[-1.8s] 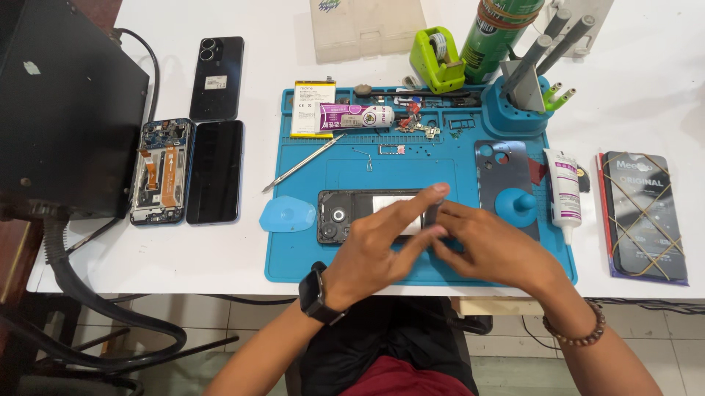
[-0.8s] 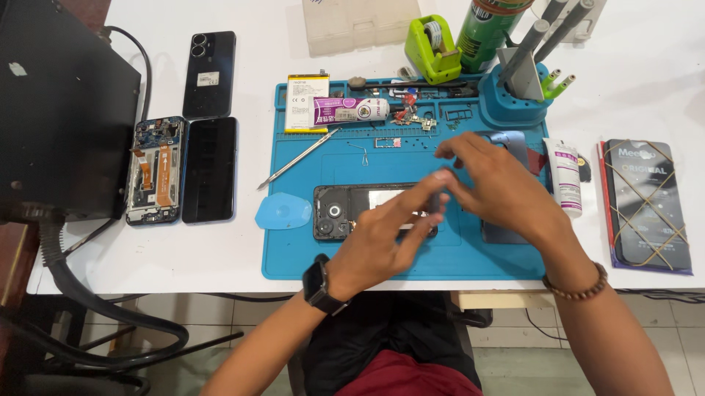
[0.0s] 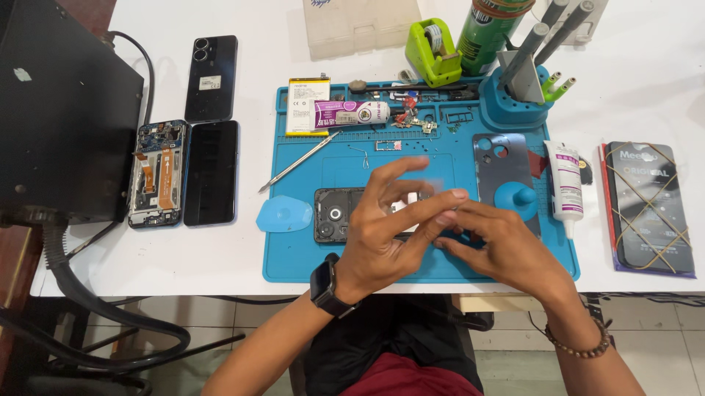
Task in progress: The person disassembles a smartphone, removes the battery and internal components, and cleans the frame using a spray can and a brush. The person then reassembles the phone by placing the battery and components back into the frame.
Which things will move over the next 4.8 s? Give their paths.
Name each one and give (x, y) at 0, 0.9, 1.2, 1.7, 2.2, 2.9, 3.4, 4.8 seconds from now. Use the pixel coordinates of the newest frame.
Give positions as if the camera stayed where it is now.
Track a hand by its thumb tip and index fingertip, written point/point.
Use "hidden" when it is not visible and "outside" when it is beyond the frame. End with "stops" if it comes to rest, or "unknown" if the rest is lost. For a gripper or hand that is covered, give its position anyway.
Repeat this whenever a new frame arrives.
gray-blue precision screwdriver: hidden (420, 181) (425, 183) (426, 185) (427, 187) hidden hidden (418, 160)
left hand: (451, 217)/(459, 193) (429, 199)/(420, 148) (431, 202)/(429, 153) (432, 204)/(432, 156) (433, 205)/(435, 158) (452, 206)/(461, 174) (450, 205)/(451, 178) (429, 189)/(415, 128)
right hand: (442, 245)/(441, 214) (449, 226)/(453, 219) (451, 221)/(451, 211) (445, 224)/(446, 213) (447, 216)/(448, 204) (442, 223)/(456, 183) (438, 223)/(454, 184) (433, 151)/(439, 138)

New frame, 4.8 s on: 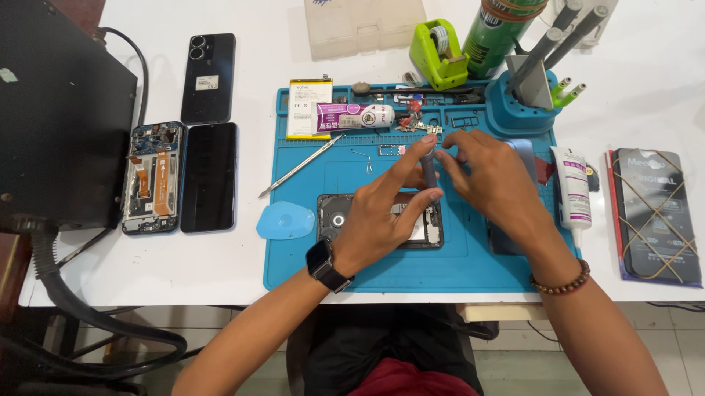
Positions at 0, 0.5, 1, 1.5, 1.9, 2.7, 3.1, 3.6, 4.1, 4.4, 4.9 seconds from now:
gray-blue precision screwdriver: (428, 169) (432, 175) (447, 187) (450, 186) (452, 185) (453, 195) (448, 183) (446, 191) (429, 171) (419, 160) (418, 149)
left hand: (439, 199)/(427, 136) (439, 198)/(435, 141) (446, 204)/(461, 159) (466, 207)/(488, 162) (465, 210)/(472, 144) (462, 209)/(477, 161) (457, 209)/(463, 146) (450, 184)/(460, 159) (453, 191)/(461, 157) (434, 178)/(409, 120) (434, 174)/(415, 120)
right hand: (441, 158)/(448, 145) (448, 163)/(451, 155) (452, 218)/(450, 209) (456, 221)/(459, 213) (450, 223)/(451, 209) (446, 230)/(467, 168) (433, 231)/(459, 187) (438, 229)/(450, 212) (440, 223)/(441, 208) (439, 217)/(440, 209) (434, 167)/(439, 152)

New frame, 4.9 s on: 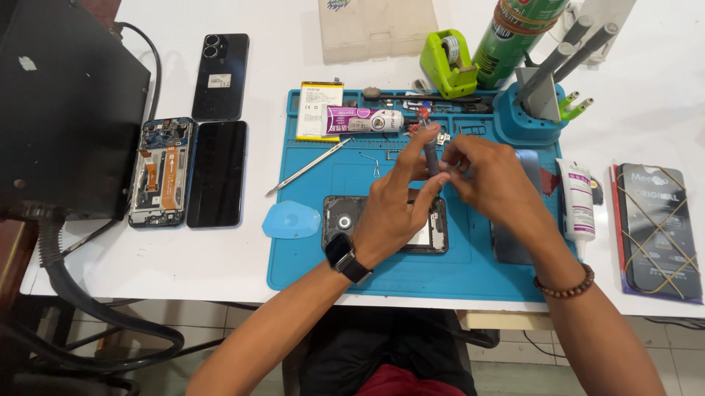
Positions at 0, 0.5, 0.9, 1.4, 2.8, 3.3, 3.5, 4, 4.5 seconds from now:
gray-blue precision screwdriver: (431, 156) (443, 162) (454, 166) (463, 171) (456, 169) (375, 117) (358, 110) (291, 143) (326, 160)
left hand: (445, 182)/(429, 127) (451, 186)/(446, 131) (450, 189)/(462, 128) (463, 188)/(469, 136) (465, 190)/(470, 144) (388, 123)/(346, 70) (369, 119)/(324, 65) (304, 143)/(263, 90) (342, 180)/(322, 122)
right hand: (444, 174)/(450, 160) (459, 156)/(462, 147) (464, 164)/(463, 154) (466, 174)/(469, 140) (454, 204)/(457, 199) (446, 170)/(448, 159) (446, 166)/(445, 155) (398, 235)/(384, 227) (376, 231)/(370, 208)

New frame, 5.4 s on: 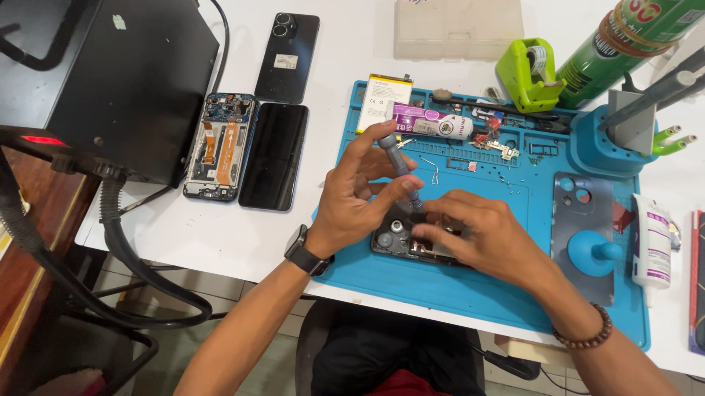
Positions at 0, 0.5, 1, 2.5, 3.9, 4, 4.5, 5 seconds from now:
gray-blue precision screwdriver: (402, 173) (377, 159) (370, 194) hidden (349, 215) (350, 216) (347, 216) (344, 217)
left hand: (412, 187)/(393, 124) (389, 176)/(370, 111) (381, 208)/(363, 145) (393, 250)/(396, 231) (361, 226)/(333, 175) (363, 226)/(337, 176) (374, 248)/(376, 224) (375, 247)/(373, 222)
right hand: (421, 237)/(424, 213) (505, 183)/(499, 167) (471, 199)/(470, 184) (413, 267)/(410, 238) (490, 197)/(490, 168) (478, 197)/(480, 169) (426, 246)/(420, 223) (380, 270)/(375, 235)

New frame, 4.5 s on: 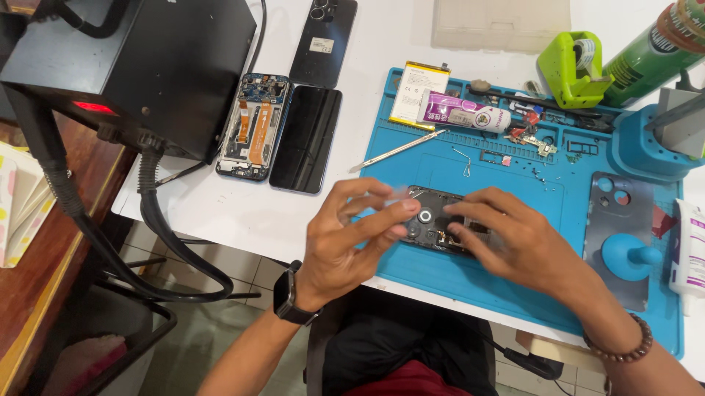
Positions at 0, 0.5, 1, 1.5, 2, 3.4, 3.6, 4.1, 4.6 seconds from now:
gray-blue precision screwdriver: (378, 200) (375, 201) (371, 202) (336, 195) (361, 203) (370, 179) (373, 176) (390, 168) (409, 176)
left hand: (405, 231)/(411, 206) (406, 231)/(407, 204) (381, 217)/(344, 161) (350, 204)/(290, 159) (373, 213)/(329, 168) (383, 195)/(346, 140) (388, 191)/(348, 135) (398, 181)/(377, 129) (407, 166)/(417, 137)
right hand: (455, 235)/(450, 212) (406, 257)/(403, 221) (408, 252)/(405, 232) (411, 228)/(413, 221) (419, 226)/(415, 217) (431, 251)/(442, 195) (448, 203)/(455, 187) (456, 194)/(450, 178) (452, 191)/(448, 175)

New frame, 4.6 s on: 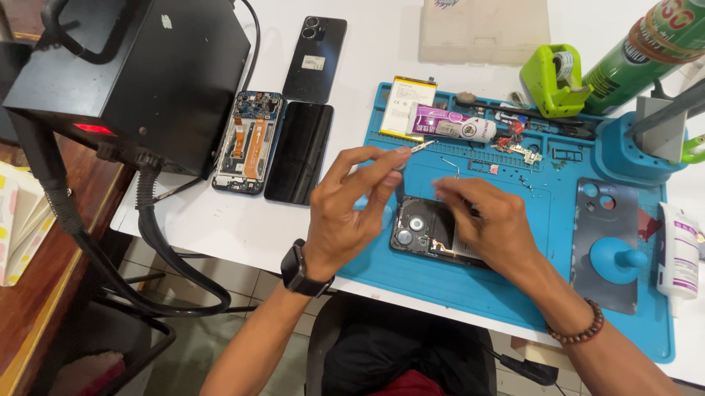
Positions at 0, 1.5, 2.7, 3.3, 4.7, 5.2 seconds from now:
gray-blue precision screwdriver: (400, 185) (370, 158) (380, 141) (385, 147) stops
left hand: (398, 175)/(406, 148) (378, 174)/(339, 112) (384, 158)/(373, 131) (398, 213)/(395, 208) (401, 211)/(395, 203) (395, 212)/(390, 205)
right hand: (442, 197)/(438, 182) (404, 215)/(405, 200) (484, 170)/(500, 170) (470, 216)/(470, 196) (438, 276)/(437, 200) (437, 275)/(437, 199)

